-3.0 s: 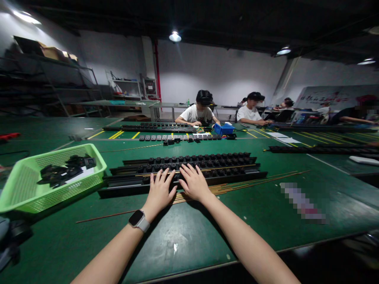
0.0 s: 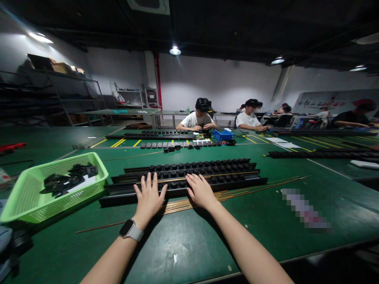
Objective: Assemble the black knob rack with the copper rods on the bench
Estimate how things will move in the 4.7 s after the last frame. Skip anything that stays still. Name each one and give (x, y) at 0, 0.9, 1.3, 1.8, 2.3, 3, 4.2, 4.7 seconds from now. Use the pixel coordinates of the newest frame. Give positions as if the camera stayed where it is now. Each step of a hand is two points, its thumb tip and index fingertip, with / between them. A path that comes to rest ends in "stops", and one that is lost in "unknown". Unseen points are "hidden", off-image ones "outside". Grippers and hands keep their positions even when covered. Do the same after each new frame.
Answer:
left hand: (165, 186)/(157, 174) (168, 188)/(163, 175) (170, 189)/(167, 176) (176, 192)/(174, 178) (176, 192)/(175, 178) (175, 193)/(174, 178) (169, 187)/(164, 174) (166, 186)/(159, 175)

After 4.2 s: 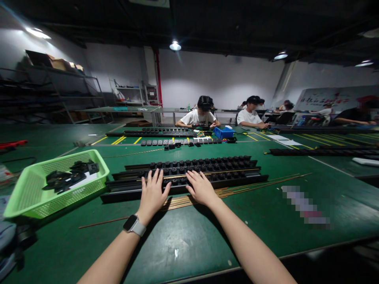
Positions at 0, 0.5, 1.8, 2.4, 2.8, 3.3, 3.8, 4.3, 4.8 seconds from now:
left hand: (169, 184)/(164, 171) (166, 183)/(160, 172) (173, 186)/(169, 173) (177, 189)/(176, 175) stops
right hand: (187, 187)/(184, 174) (187, 187)/(185, 174) (187, 186)/(185, 174) (186, 184)/(184, 173) (180, 187)/(178, 173) (187, 187)/(184, 173) (193, 190)/(189, 173) (199, 190)/(195, 173) (196, 187)/(190, 171)

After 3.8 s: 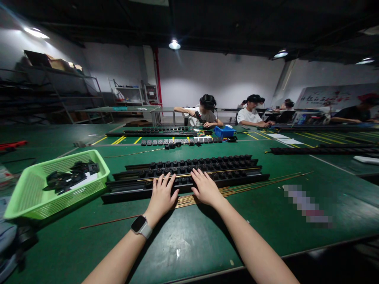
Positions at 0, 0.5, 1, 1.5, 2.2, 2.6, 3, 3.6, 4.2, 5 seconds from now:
left hand: (177, 189)/(176, 175) (176, 189)/(176, 175) (176, 189)/(176, 175) (169, 184)/(165, 171) (170, 185)/(165, 172) (173, 187)/(169, 172) (176, 188)/(174, 174) stops
right hand: (194, 189)/(190, 173) (201, 189)/(196, 172) (198, 187)/(191, 170) (188, 188)/(184, 174) (188, 189)/(184, 174) (189, 189)/(184, 174) (189, 189)/(184, 174) (182, 187)/(180, 172) (187, 188)/(185, 173) (199, 188)/(196, 172)

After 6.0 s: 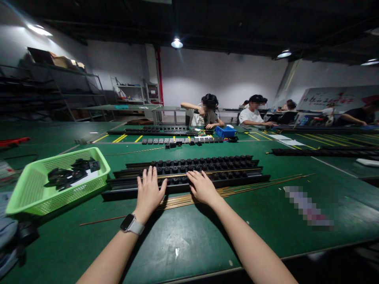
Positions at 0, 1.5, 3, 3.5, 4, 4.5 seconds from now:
left hand: (165, 180)/(156, 168) (177, 189)/(176, 175) (174, 188)/(175, 175) stops
right hand: (191, 186)/(186, 174) (191, 186)/(185, 174) (189, 186)/(188, 172) (194, 187)/(195, 171) (201, 187)/(199, 172) (187, 188)/(184, 174)

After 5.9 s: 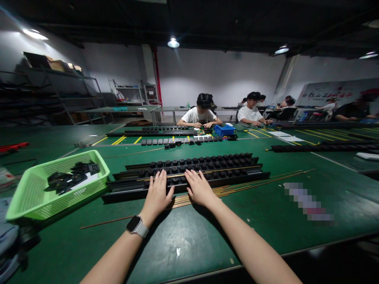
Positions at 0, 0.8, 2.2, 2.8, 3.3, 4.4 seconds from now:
left hand: (173, 187)/(167, 172) (176, 189)/(177, 175) stops
right hand: (188, 188)/(184, 173) (181, 187)/(179, 173) (199, 188)/(196, 171) (203, 189)/(197, 172) (198, 186)/(193, 173) (198, 198)/(197, 200)

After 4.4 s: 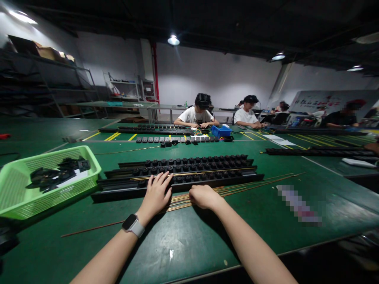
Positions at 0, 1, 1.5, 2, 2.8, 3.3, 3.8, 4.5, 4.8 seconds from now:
right hand: (193, 198)/(192, 201) (205, 171)/(199, 170) (211, 172)/(206, 172) (211, 173)/(204, 173) (212, 174)/(205, 173) (206, 179)/(202, 169) (204, 180)/(200, 168) (195, 184)/(192, 186) (193, 193)/(192, 191)

